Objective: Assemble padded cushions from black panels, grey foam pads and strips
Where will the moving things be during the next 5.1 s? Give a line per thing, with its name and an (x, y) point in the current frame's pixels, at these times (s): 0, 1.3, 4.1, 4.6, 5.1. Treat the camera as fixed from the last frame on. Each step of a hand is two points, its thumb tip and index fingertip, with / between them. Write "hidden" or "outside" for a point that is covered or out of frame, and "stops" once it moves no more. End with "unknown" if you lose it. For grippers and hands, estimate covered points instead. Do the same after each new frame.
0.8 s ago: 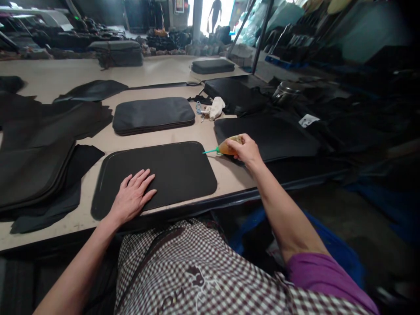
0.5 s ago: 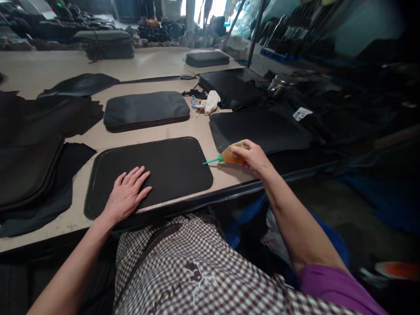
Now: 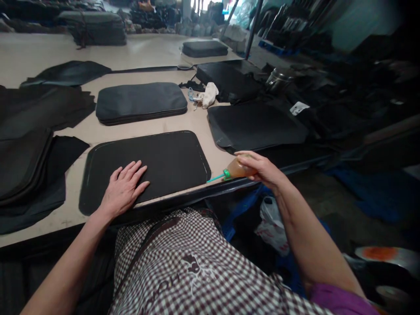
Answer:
glue bottle with green nozzle: (239, 168) (85, 191) hidden (256, 157) (256, 157)
left hand: (147, 183)/(147, 168) (83, 198)/(107, 187) (114, 177)/(118, 172) (76, 185)/(71, 177) unknown
right hand: (238, 159)/(236, 157) (83, 198)/(94, 177) unknown

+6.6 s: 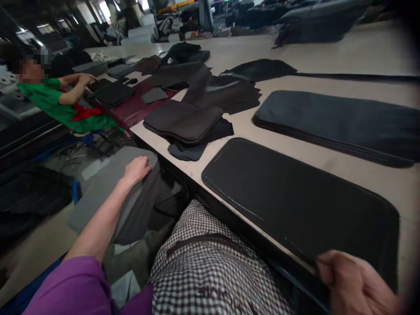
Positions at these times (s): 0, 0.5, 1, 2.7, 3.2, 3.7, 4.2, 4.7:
grey foam pad: (108, 188) (112, 190) (98, 163) (406, 239) (368, 219) (368, 232) (369, 234) (320, 210)
left hand: (153, 166)/(151, 163) (147, 175)/(147, 177) (91, 147)/(98, 145) (209, 151)/(203, 132) unknown

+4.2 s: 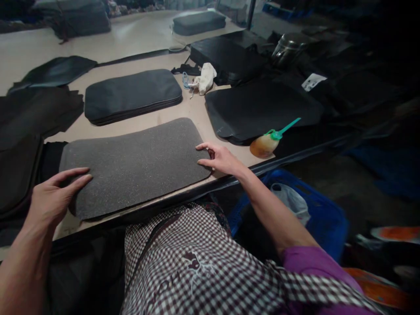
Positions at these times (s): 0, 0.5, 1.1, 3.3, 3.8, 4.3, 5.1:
grey foam pad: (136, 170) (144, 168) (146, 169) (117, 166) (116, 166) (139, 168) (139, 167)
left hand: (90, 176)/(85, 171) (91, 181)/(90, 172) (94, 188)/(85, 173) (117, 183)/(106, 164) (117, 184)/(106, 164) (118, 182)/(109, 164) (117, 182)/(114, 171)
right hand: (199, 161)/(196, 150) (196, 164)/(191, 155) (197, 169)/(191, 167) unknown

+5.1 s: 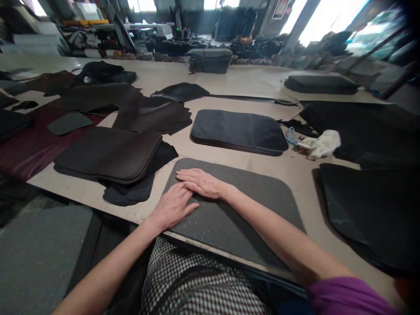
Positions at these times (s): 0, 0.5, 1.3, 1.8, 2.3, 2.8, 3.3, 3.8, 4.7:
glue bottle with green nozzle: (408, 290) (408, 290) (408, 290) (408, 290) (408, 290) (408, 290) (408, 290) (408, 290) (341, 240)
left hand: (198, 206)/(196, 191) (198, 205)/(197, 187) (162, 200)/(167, 188) (206, 214)/(208, 193) (204, 213)/(206, 192) (199, 210)/(205, 191) (201, 210)/(206, 192) (204, 212)/(205, 191) (210, 217)/(209, 195)
right hand: (186, 185)/(176, 179) (186, 176)/(181, 166) (198, 195)/(195, 184) (222, 231)/(227, 207) (292, 247)/(302, 226) (239, 205)/(239, 185) (266, 194)/(272, 179) outside (376, 282)/(382, 246)

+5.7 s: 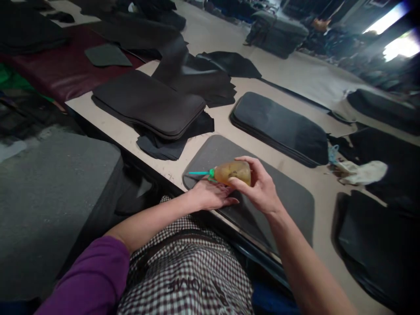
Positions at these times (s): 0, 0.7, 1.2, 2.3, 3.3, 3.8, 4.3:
glue bottle with green nozzle: (232, 172) (236, 156) (256, 142) (400, 243) (234, 199) (318, 257) outside
left hand: (238, 202)/(236, 185) (239, 201)/(241, 182) (241, 201)/(241, 180) (235, 199)/(237, 179) (200, 174)/(200, 167) (202, 174)/(199, 165) unknown
right hand: (230, 179)/(237, 162) (231, 164)/(238, 146) (249, 142)/(261, 136) (386, 235)/(404, 237) (224, 199)/(235, 189) (309, 255)/(316, 240) outside

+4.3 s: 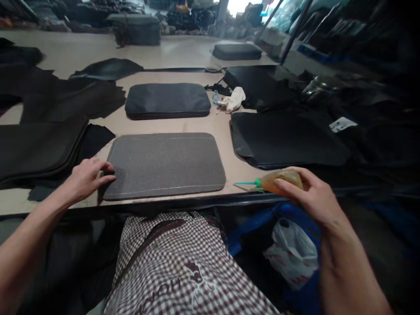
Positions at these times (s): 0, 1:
glue bottle with green nozzle: (281, 182) (173, 123)
right hand: (276, 182)/(282, 173) (167, 124)/(176, 118)

